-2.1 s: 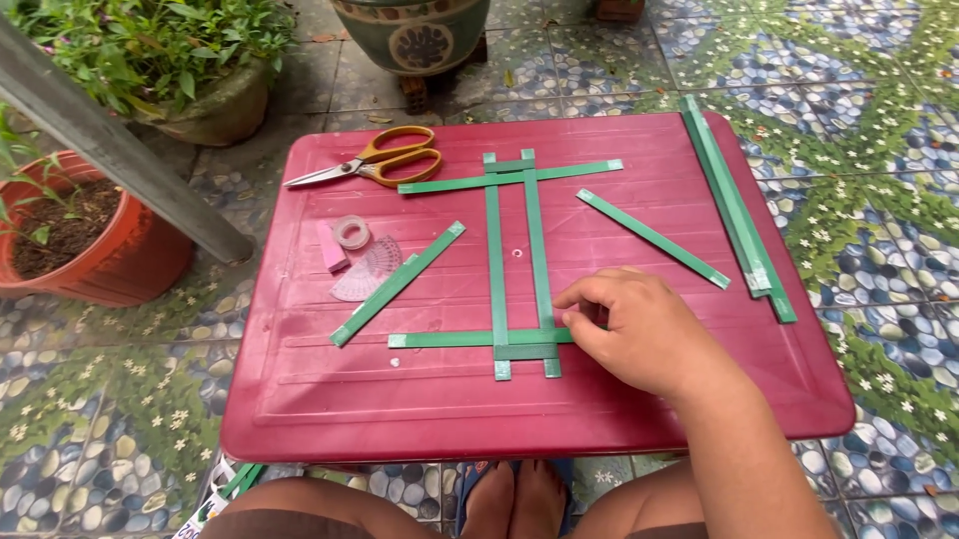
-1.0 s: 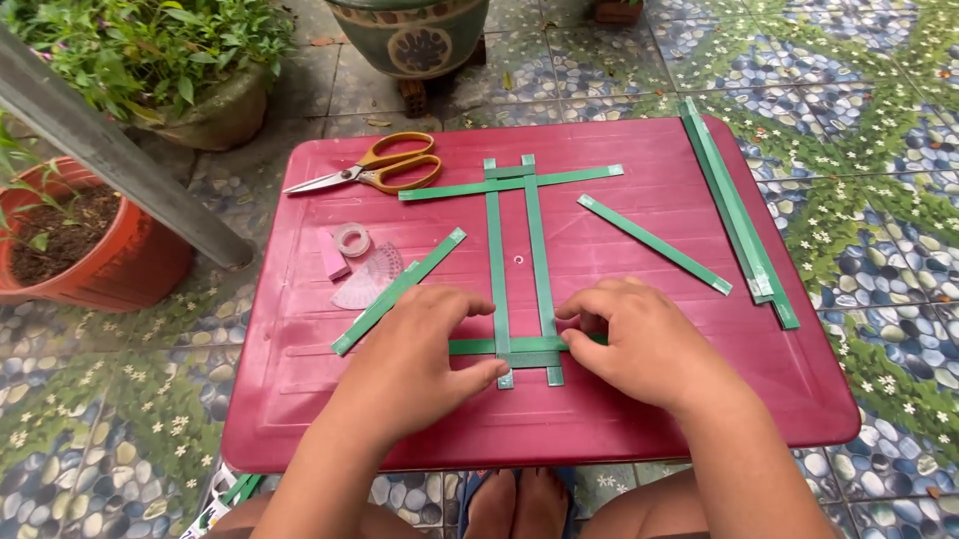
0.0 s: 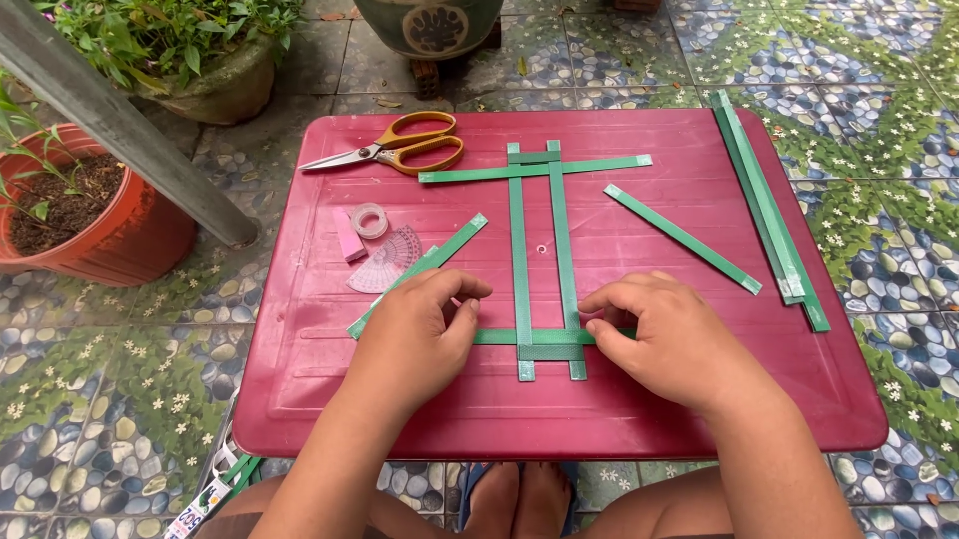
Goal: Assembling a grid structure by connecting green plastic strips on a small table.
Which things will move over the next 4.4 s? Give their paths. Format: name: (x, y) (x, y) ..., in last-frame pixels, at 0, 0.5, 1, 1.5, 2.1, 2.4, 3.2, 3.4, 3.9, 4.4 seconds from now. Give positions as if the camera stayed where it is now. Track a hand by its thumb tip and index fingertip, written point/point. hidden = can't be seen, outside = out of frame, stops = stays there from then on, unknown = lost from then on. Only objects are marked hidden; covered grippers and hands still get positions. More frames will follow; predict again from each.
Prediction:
left hand: (469, 307)/(489, 296) (526, 369)/(520, 311) (529, 373)/(519, 314) (478, 310)/(483, 291) (428, 271)/(439, 284) (433, 274)/(444, 288) (424, 272)/(435, 286) (424, 269)/(417, 307) (418, 271)/(419, 309) (419, 280)/(420, 311)
right hand: (596, 327)/(580, 314) (572, 344)/(555, 337) (556, 350)/(539, 336) (597, 315)/(579, 291) (631, 292)/(613, 272) (627, 294)/(606, 274) (647, 287)/(627, 268) (658, 283)/(642, 275) (693, 282)/(677, 279) (684, 288)/(670, 288)

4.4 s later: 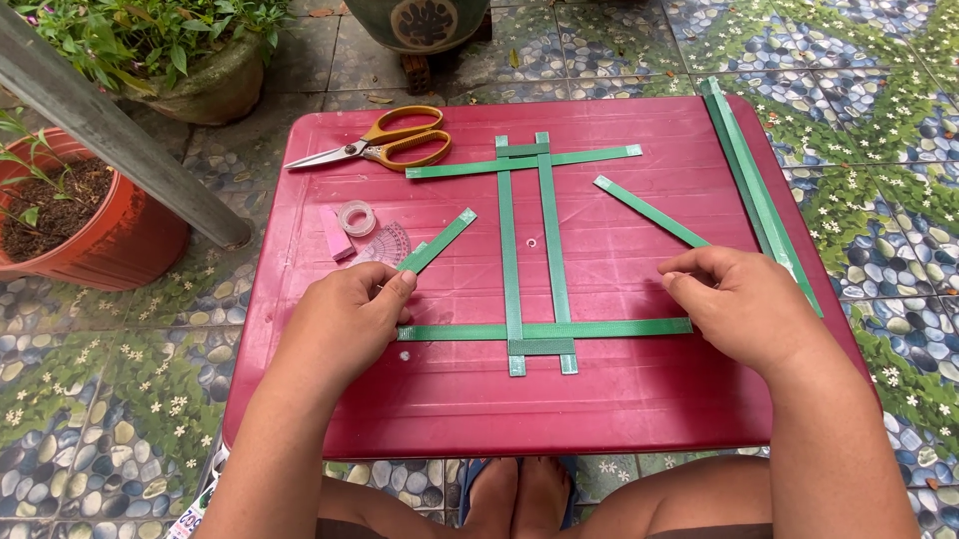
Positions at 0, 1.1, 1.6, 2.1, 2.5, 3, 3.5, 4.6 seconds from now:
short green plastic strip: (417, 262) (412, 267) (411, 270) (407, 269) (394, 262) stops
left hand: (405, 277)/(407, 308) (404, 284)/(408, 310) (398, 308)/(401, 304) (383, 293)/(379, 283) (391, 290)/(387, 276) (455, 312)/(456, 299) (462, 320)/(465, 308) (411, 282)/(411, 311)
right hand: (674, 279)/(660, 279) (668, 283)/(654, 285) (661, 288)/(645, 290) (659, 289)/(644, 288) (619, 301)/(609, 286) (613, 307)/(605, 293) (612, 309)/(604, 294) (660, 290)/(649, 288)

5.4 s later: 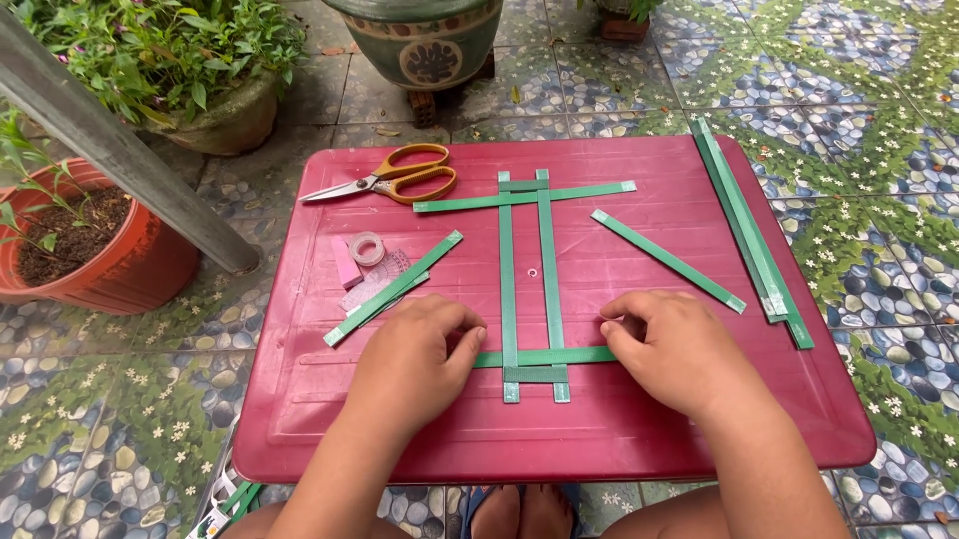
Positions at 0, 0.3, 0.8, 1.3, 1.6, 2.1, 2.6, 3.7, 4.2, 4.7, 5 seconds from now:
long green plastic strip: (524, 196) (524, 196) (530, 199) (506, 209) (396, 186) (495, 226) (553, 228) (721, 291) (700, 309) (685, 292) (685, 292)
short green plastic strip: (668, 260) (668, 260) (668, 260) (668, 260) (668, 260) (663, 278) (543, 281) (387, 310) (393, 316) (384, 314) (384, 314)
left hand: (477, 335)/(480, 329) (476, 300)/(480, 284) (459, 207)/(478, 203) (454, 229)/(443, 240) (368, 254)/(367, 261) (477, 343)/(496, 327) (550, 314)/(550, 306) (387, 345)/(377, 346) (378, 347)/(376, 328) (454, 370)/(458, 343) (485, 403)/(479, 355)
right hand: (609, 327)/(602, 317) (595, 325)/(589, 314) (559, 359)/(551, 334) (551, 374)/(544, 346) (602, 322)/(595, 303) (698, 309)/(696, 288) (579, 335)/(565, 311) (711, 278)/(701, 298) (687, 296)/(698, 284) (616, 339)/(607, 325) (582, 378)/(584, 339)

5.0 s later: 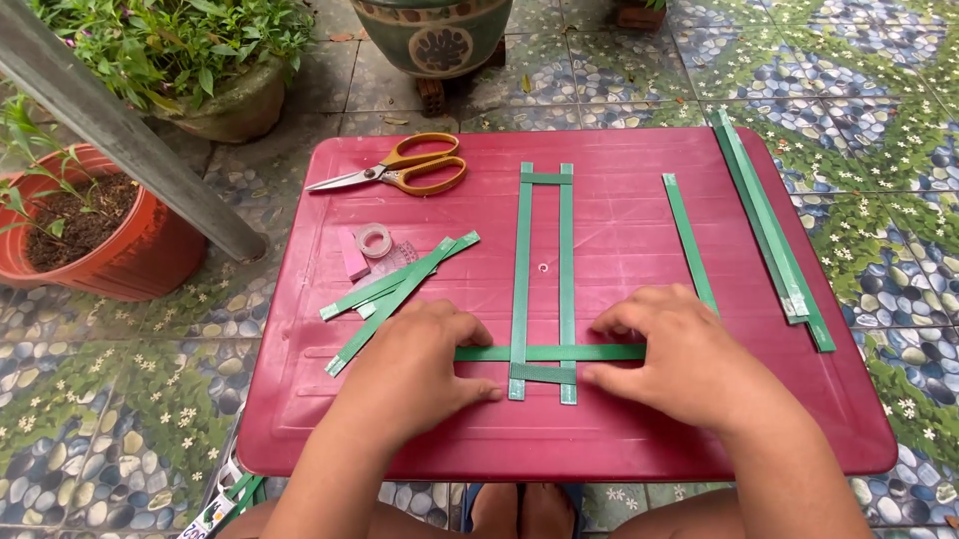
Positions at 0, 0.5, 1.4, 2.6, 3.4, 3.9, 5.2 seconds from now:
green strip frame with crossbar: (544, 299) (537, 299) (536, 298) (537, 297) (556, 240) (594, 229) (635, 259)
left hand: (490, 391)/(485, 343) (510, 402)/(492, 355) (516, 401)/(495, 356) (508, 398)/(500, 348) (515, 380)/(507, 342) (465, 360)/(476, 339) (524, 313)/(511, 319)
right hand: (590, 368)/(592, 329) (575, 403)/(583, 349) (573, 399)/(581, 350) (558, 343)/(574, 313) (575, 330)/(579, 322) (577, 346)/(571, 342) (558, 312)/(556, 320)

